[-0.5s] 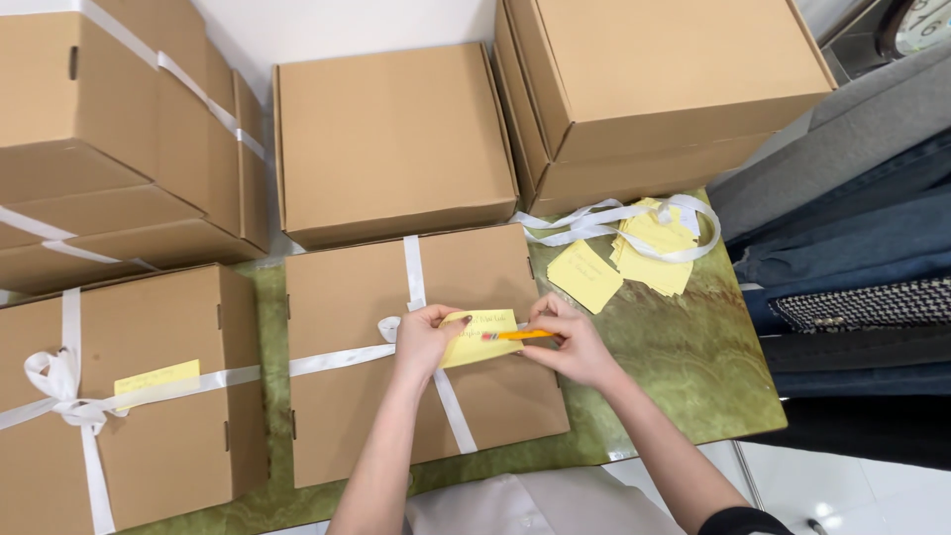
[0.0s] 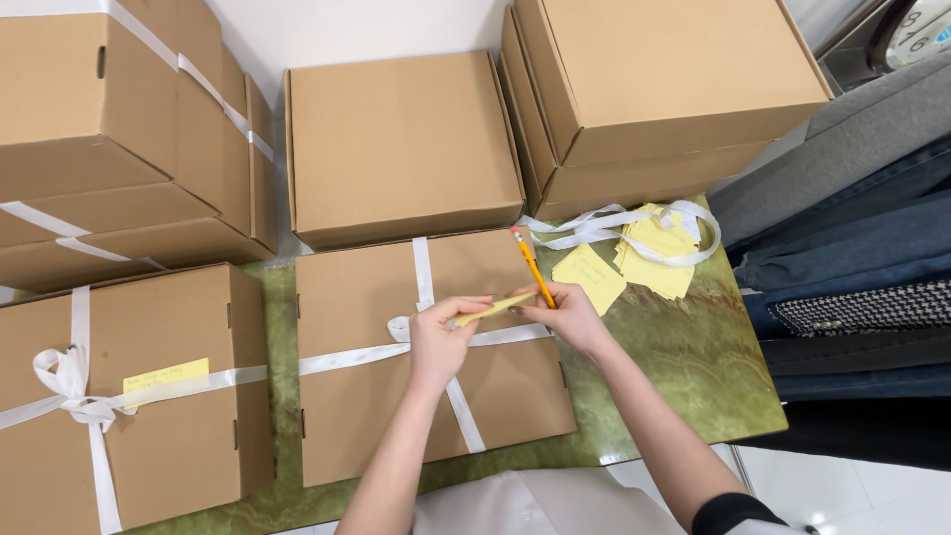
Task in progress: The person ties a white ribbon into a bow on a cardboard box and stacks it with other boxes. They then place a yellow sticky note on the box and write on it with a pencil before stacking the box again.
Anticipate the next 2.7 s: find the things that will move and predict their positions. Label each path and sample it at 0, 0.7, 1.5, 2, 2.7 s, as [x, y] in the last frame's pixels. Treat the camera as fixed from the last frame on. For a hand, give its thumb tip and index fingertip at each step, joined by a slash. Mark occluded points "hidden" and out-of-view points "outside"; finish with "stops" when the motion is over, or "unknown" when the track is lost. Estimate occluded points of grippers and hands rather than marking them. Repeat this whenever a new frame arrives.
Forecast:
yellow sticky note: [493, 308] [503, 285] [489, 291] [505, 302] [510, 297]
yellow pencil with pink eraser: [533, 269] [553, 280] [511, 328] [545, 286] [551, 276]
left hand: [482, 320]/[489, 308] [465, 310]/[458, 313] [480, 303]/[485, 313] [476, 302]/[438, 276] [479, 303]/[486, 299]
right hand: [516, 314]/[513, 296] [542, 310]/[533, 293] [508, 342]/[502, 310] [535, 301]/[535, 307] [534, 304]/[533, 296]

